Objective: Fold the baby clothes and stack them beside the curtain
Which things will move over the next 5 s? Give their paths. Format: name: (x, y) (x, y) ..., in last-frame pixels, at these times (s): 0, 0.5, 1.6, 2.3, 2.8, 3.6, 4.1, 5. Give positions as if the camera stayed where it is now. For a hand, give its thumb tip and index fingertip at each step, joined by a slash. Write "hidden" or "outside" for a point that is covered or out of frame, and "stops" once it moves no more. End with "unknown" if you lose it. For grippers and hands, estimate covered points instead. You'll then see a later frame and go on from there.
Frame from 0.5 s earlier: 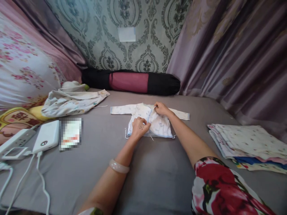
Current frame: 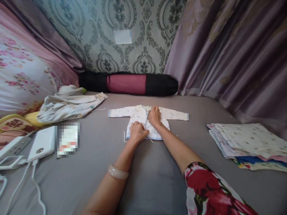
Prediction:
left hand: (146, 130)/(144, 130) (151, 130)/(152, 123) (169, 138)/(168, 140) (165, 131)/(163, 130) (159, 132)/(153, 124) (150, 127)/(147, 119) (148, 125)/(146, 120) (147, 122)/(144, 117)
right hand: (151, 112)/(151, 109) (153, 123)/(154, 116) (168, 119)/(165, 119) (165, 117)/(163, 117) (151, 112)/(154, 107) (147, 110)/(148, 113) (151, 105)/(149, 107) (150, 118)/(150, 112)

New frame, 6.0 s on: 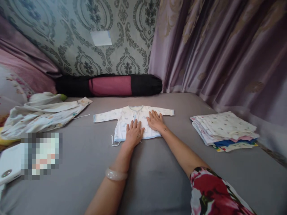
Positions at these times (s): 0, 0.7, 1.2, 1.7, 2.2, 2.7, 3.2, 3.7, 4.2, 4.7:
left hand: (143, 128)/(140, 122) (150, 113)/(152, 110) (153, 114)/(151, 109) (154, 115)/(151, 108) (156, 116)/(152, 108) (144, 112)/(144, 107) (136, 117)/(132, 106) (136, 117)/(136, 112) (136, 117)/(136, 112) (131, 115)/(128, 108)
right hand: (147, 117)/(149, 112) (152, 112)/(152, 109) (173, 112)/(175, 111) (173, 104)/(172, 104) (165, 100)/(162, 100) (159, 101)/(157, 101) (141, 108)/(137, 108) (138, 115)/(139, 110) (145, 113)/(149, 108) (141, 112)/(143, 107)

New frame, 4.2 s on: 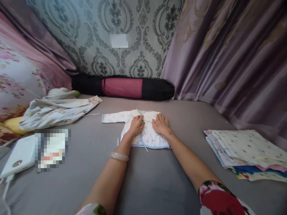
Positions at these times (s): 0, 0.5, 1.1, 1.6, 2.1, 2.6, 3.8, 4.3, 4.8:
left hand: (143, 123)/(144, 117) (139, 120)/(136, 112) (123, 115)/(122, 112) (119, 116)/(119, 114) (113, 116)/(112, 115) (106, 118)/(102, 119) (109, 109)/(108, 111) (119, 105)/(119, 108) (127, 106)/(128, 107)
right hand: (154, 119)/(158, 114) (149, 117)/(151, 113) (143, 115)/(151, 111) (134, 117)/(135, 111) (133, 117)/(135, 112) (126, 118)/(129, 112) (127, 119)/(127, 114) (123, 119)/(126, 113) (144, 110)/(142, 111)

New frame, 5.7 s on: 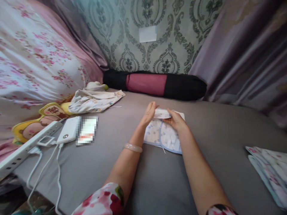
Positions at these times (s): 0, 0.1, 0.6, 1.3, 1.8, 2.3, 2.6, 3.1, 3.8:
left hand: (155, 102)/(158, 103) (150, 102)/(153, 102) (153, 116)/(155, 110) (161, 117)/(161, 112) (161, 117)/(160, 112) (163, 119)/(163, 113) (164, 118)/(162, 112) (161, 118)/(160, 112) (160, 135)/(161, 126)
right hand: (168, 110)/(165, 111) (166, 113)/(165, 112) (171, 115)/(171, 114) (164, 116)/(163, 112) (163, 118)/(162, 113) (166, 119)/(165, 113) (166, 118)/(165, 113) (169, 118)/(170, 113) (164, 135)/(163, 125)

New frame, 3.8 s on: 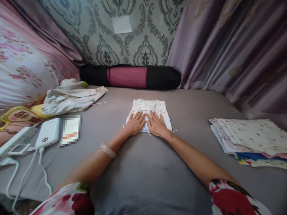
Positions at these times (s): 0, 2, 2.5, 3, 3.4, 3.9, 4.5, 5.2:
white baby shirt with blue trim: (148, 116) (149, 117) (149, 116) (149, 116) (149, 111) (149, 106) stops
right hand: (148, 121)/(147, 114) (174, 134)/(166, 131) (170, 132)/(165, 129) (169, 131)/(165, 127) (169, 115)/(166, 113) (166, 103)/(165, 100) (165, 102)/(166, 101) (152, 104)/(150, 100)

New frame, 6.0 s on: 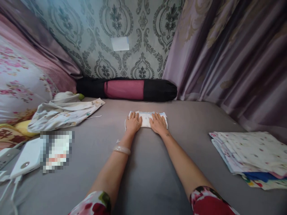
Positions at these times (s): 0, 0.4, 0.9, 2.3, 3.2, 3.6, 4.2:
left hand: (141, 118)/(139, 114) (136, 118)/(133, 113) (140, 118)/(137, 114) (145, 119)/(146, 115) (130, 117)/(133, 114) (129, 117)/(132, 114) (126, 116)/(128, 115)
right hand: (150, 119)/(152, 114) (157, 118)/(161, 114) (154, 118)/(157, 114) (148, 119)/(147, 114) (140, 118)/(142, 114) (139, 117)/(141, 113) (134, 118)/(137, 113)

